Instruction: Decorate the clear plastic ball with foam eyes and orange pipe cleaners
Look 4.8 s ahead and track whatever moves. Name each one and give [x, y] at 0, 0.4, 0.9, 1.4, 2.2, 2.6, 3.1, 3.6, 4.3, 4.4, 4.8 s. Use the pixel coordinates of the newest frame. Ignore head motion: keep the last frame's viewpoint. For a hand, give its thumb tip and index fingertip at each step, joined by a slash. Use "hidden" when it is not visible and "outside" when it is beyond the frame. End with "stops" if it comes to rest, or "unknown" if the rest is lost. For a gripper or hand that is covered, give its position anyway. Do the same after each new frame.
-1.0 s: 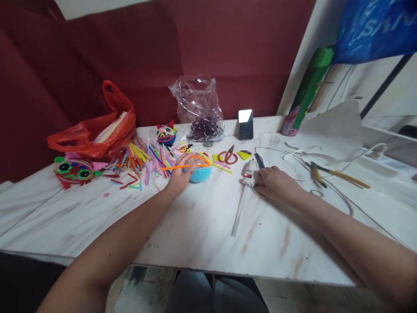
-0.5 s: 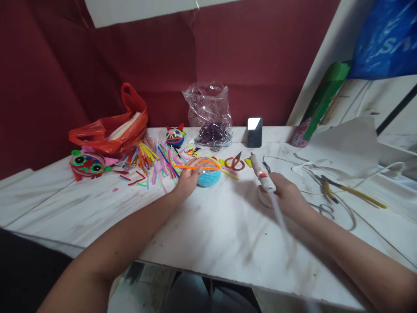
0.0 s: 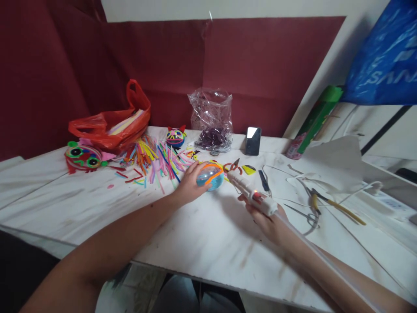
white hot glue gun: [255, 198] [252, 197] [244, 203] [244, 202] [245, 203] [244, 203] [244, 204] [246, 201] [244, 202] [246, 201] [249, 220]
right hand: [248, 204]/[242, 200] [248, 207]/[242, 206] [243, 211]/[238, 211] [243, 212]/[239, 214] [243, 212]/[242, 215] [243, 212]/[242, 216] [243, 212]/[242, 216] [243, 211]/[243, 215] [242, 212]/[242, 215] [243, 210]/[243, 214] [247, 218]/[247, 221]

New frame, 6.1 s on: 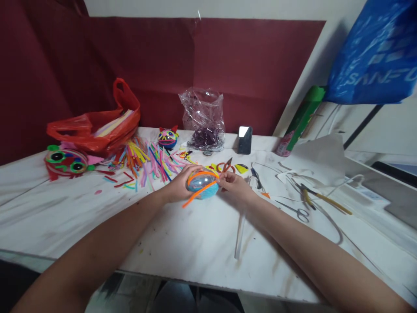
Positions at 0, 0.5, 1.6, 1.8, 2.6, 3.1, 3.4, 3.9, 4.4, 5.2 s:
left hand: [203, 199]/[204, 169] [206, 201]/[205, 168] [205, 185]/[205, 167] [205, 185]/[205, 167] [208, 199]/[210, 170] [203, 189]/[210, 172] [202, 189]/[207, 168] [205, 183]/[203, 166] [205, 182]/[202, 166] [201, 181]/[202, 165]
right hand: [215, 179]/[221, 182] [215, 183]/[222, 182] [214, 182]/[220, 177] [211, 189]/[218, 172] [211, 190]/[218, 172] [211, 191]/[218, 173] [211, 190]/[218, 172] [214, 186]/[217, 172] [217, 181]/[214, 172] [229, 176]/[229, 176]

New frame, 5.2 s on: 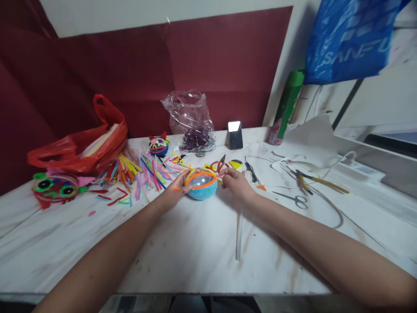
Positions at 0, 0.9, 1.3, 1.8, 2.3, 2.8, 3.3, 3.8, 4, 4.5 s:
clear plastic ball with blue and orange pipe cleaners: [201, 183] [199, 182] [193, 180] [197, 183] [201, 187] [202, 187] [201, 187] [201, 189] [199, 188] [197, 188]
left hand: [193, 186]/[193, 169] [189, 184]/[191, 168] [181, 183]/[185, 167] [184, 187]/[190, 170] [198, 192]/[196, 172] [199, 191]/[195, 172] [195, 191]/[193, 174] [195, 192]/[194, 175] [193, 192]/[194, 172] [188, 189]/[191, 172]
right hand: [221, 176]/[222, 176] [209, 180]/[211, 177] [209, 185]/[209, 176] [210, 180]/[215, 180] [205, 190]/[204, 175] [202, 197]/[209, 170] [203, 195]/[205, 170] [204, 194]/[203, 175] [203, 196]/[201, 177] [205, 184]/[204, 177]

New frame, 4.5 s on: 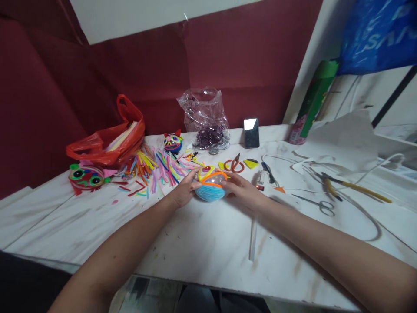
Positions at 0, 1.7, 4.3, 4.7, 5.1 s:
clear plastic ball with blue and orange pipe cleaners: [210, 184] [212, 184] [195, 177] [192, 179] [192, 182]
red-handled scissors: [234, 164] [234, 164] [234, 164] [238, 163] [244, 162]
left hand: [202, 185]/[204, 169] [212, 190]/[206, 167] [200, 177]/[192, 167] [194, 182]/[190, 169] [194, 186]/[191, 171]
right hand: [219, 181]/[218, 174] [219, 185]/[219, 173] [279, 165]/[274, 165] unknown

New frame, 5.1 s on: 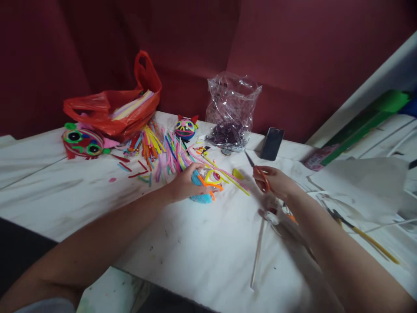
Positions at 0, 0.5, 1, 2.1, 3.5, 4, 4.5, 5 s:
clear plastic ball with blue and orange pipe cleaners: [206, 184] [209, 191] [213, 191] [214, 190] [210, 187] [211, 187] [210, 186] [210, 183]
red-handled scissors: [259, 175] [228, 198] [230, 198] hidden [233, 196] [231, 199] [232, 198] [263, 179]
left hand: [210, 192]/[205, 170] [215, 199]/[210, 171] [220, 195]/[209, 175] [219, 188]/[210, 172] [221, 200]/[208, 167] [220, 201]/[210, 167] [220, 200]/[210, 168] [220, 193]/[206, 166]
right hand: [250, 174]/[251, 171] [219, 202]/[226, 190] [220, 198]/[227, 189] unknown

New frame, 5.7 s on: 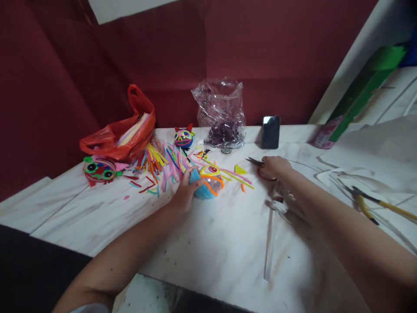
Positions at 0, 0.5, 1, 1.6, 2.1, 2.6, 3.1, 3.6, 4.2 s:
clear plastic ball with blue and orange pipe cleaners: [206, 183] [202, 178] [205, 181] [204, 185] [206, 187] [209, 189] stops
white hot glue gun: [280, 199] [280, 199] [280, 199] [281, 195] [272, 202] [255, 216] stops
left hand: [203, 179]/[198, 168] [188, 171]/[198, 166] [201, 175]/[199, 166] [211, 187]/[201, 171] [214, 193]/[204, 171] [216, 198]/[208, 172] [218, 200]/[210, 171] stops
right hand: [262, 167]/[264, 165] [263, 167]/[258, 164] [294, 181]/[292, 180] [294, 211]/[295, 210] unknown

